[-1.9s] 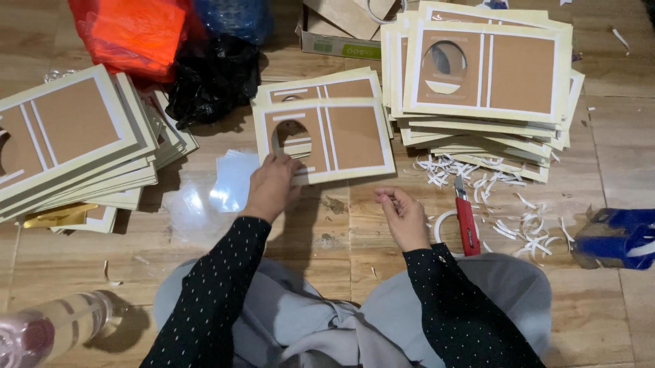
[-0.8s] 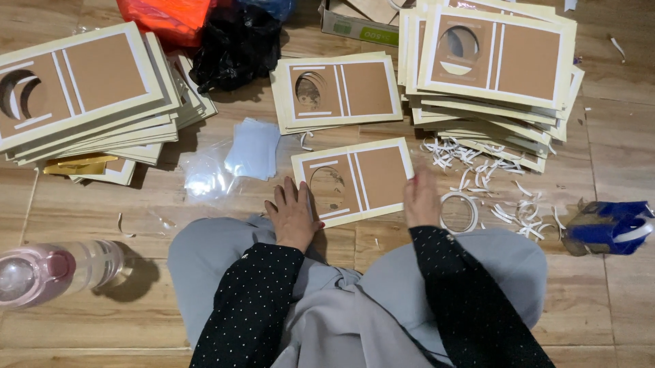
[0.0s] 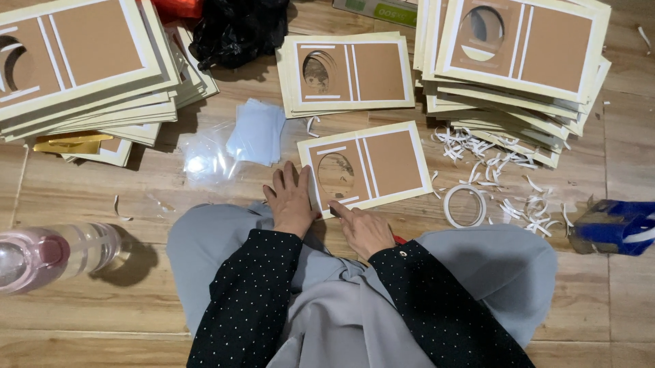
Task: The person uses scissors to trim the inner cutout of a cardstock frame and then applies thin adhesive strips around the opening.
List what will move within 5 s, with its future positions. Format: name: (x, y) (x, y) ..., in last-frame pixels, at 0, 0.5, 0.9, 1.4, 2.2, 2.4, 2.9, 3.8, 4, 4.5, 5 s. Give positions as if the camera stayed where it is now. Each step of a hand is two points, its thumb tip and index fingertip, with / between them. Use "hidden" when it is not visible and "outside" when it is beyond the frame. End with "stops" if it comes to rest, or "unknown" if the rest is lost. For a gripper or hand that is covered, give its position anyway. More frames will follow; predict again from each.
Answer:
red utility knife: (393, 238) (392, 238) hidden hidden (391, 239) (392, 239) (436, 207) (371, 197) hidden hidden hidden
thin white tape backing strip: (346, 200) (346, 200) (346, 200) (346, 200) (346, 199) (347, 200) (480, 183) hidden hidden hidden hidden
right hand: (343, 220)/(331, 202) (343, 219)/(331, 203) (346, 217)/(334, 203) (347, 221)/(332, 206) (345, 218)/(333, 204) (344, 217)/(331, 204) (469, 188)/(473, 182) (327, 166)/(317, 155) stops

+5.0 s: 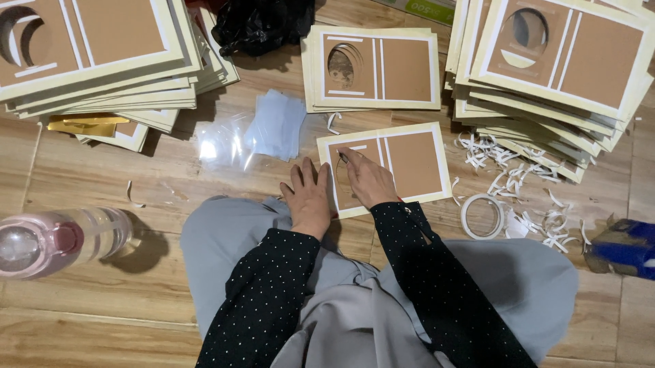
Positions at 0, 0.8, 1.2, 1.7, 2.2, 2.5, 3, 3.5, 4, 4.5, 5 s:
red utility knife: hidden (396, 198) hidden hidden hidden hidden (509, 232) stops
clear plastic window sheet: hidden hidden hidden hidden hidden (235, 141) (359, 209) (356, 213) (359, 207) (362, 202) (367, 212)
left hand: (323, 215)/(323, 167) (324, 217)/(322, 167) (327, 216)/(323, 166) (308, 159)/(284, 125) (257, 160)/(236, 137) (258, 141)/(246, 125) (353, 217)/(346, 180) (341, 212)/(340, 210) (333, 203)/(326, 182) (329, 228)/(324, 189) (354, 206)/(352, 200)
right hand: (349, 163)/(340, 149) (349, 163)/(339, 149) (365, 160)/(352, 148) (483, 170)/(490, 156) (487, 175)/(517, 163) (473, 168)/(514, 152) (367, 217)/(367, 214) (367, 223)/(368, 220) (392, 202)/(389, 202) (395, 201)/(392, 200) (389, 203)/(385, 202)

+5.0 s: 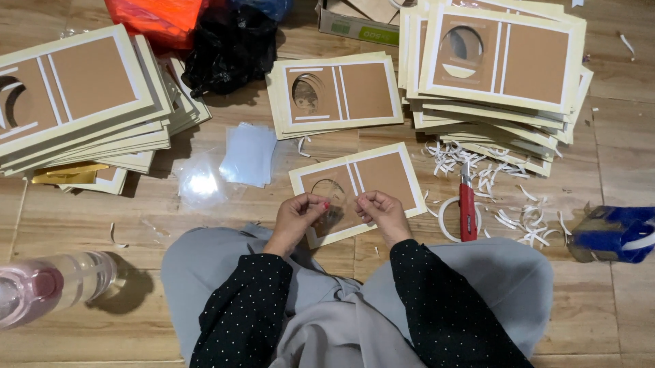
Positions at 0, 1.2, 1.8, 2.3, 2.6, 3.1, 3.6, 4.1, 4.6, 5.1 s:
left hand: (327, 205)/(326, 200) (304, 210)/(302, 211) (305, 214)/(305, 213) (307, 216)/(306, 215) stops
right hand: (360, 199)/(358, 199) (352, 206)/(352, 203) stops

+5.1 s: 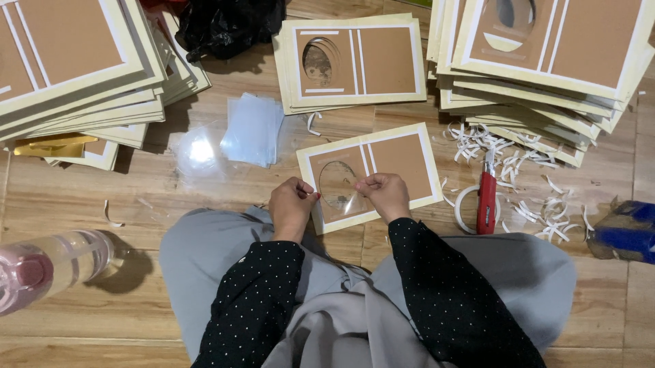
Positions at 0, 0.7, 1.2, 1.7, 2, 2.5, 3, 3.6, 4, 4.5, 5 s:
left hand: (316, 197)/(310, 195) (317, 197)/(311, 195) (316, 197)/(311, 196) (316, 197)/(311, 196) (315, 198)/(311, 196) (313, 201)/(310, 192) (322, 219)/(322, 197) (327, 211)/(325, 181) (322, 193)/(334, 162) (319, 207)/(318, 185) (338, 236)/(340, 219)
right hand: (358, 188)/(359, 185) (359, 189)/(362, 189) (360, 188)/(363, 188) (364, 189)/(366, 190) (361, 192)/(364, 192) (365, 188)/(367, 188) (372, 205)/(361, 193) (375, 207)/(368, 185) (370, 197)/(352, 166) (377, 205)/(361, 186) (378, 212)/(366, 211)

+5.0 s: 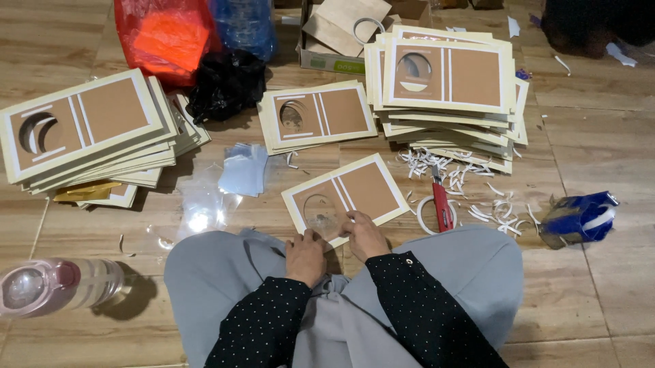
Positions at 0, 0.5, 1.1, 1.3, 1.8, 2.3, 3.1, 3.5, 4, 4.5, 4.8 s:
brown and cream card frame with oval cutout: (346, 201) (348, 207) (347, 206) (346, 201) (346, 201) (346, 201) (346, 201) (346, 202) (343, 200) (318, 177) (349, 153)
clear plastic window sheet: (320, 213) (322, 218) (322, 216) (321, 211) (321, 211) (321, 211) (321, 211) (321, 213) (320, 208) (299, 187) (320, 169)
left hand: (321, 258)/(322, 244) (307, 225)/(295, 222) (317, 236)/(301, 221) (322, 234)/(302, 219) (319, 232)/(300, 214) (319, 233)/(300, 213) (319, 234)/(300, 215) (314, 230)/(293, 211) (299, 213)/(296, 210) (271, 193)/(269, 186) (278, 181)/(281, 174)
right hand: (351, 232)/(342, 233) (368, 227)/(368, 219) (350, 252)/(332, 237) (350, 253)/(331, 239) (349, 248)/(331, 231) (349, 247)/(332, 232) (357, 245)/(348, 226) (369, 222)/(376, 202) (369, 214)/(379, 202) (358, 206)/(359, 207) (377, 186)/(374, 182)

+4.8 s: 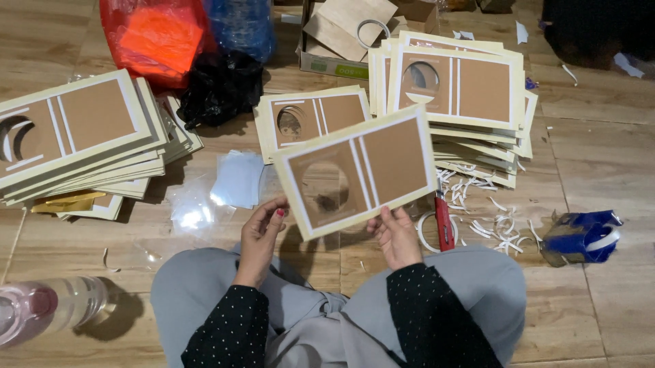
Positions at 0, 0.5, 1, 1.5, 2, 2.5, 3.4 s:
brown and cream card frame with oval cutout: (356, 171) (450, 65) stops
red utility knife: (443, 220) (443, 220) (443, 220) (443, 220) (429, 223) (409, 227) (374, 269)
clear plastic window sheet: (324, 187) (418, 66) stops
brown and cream card frame with oval cutout: (317, 114) (317, 114) (328, 114) (326, 110) (330, 180) (335, 191) (338, 200)
brown and cream card frame with oval cutout: hidden hidden hidden (336, 135) (300, 145) (299, 162) (299, 162)
left hand: (281, 208)/(284, 198) (259, 183)/(224, 160) (303, 147)/(305, 126) (306, 147)/(307, 131) (318, 228)/(316, 207) (304, 231)/(288, 187) (292, 246)/(275, 209)
right hand: (385, 209)/(382, 204) (437, 146)/(428, 144) (390, 169)/(384, 163) (391, 165)/(385, 161) (447, 184)/(453, 182) (359, 204)/(360, 185) (315, 251)/(306, 238)

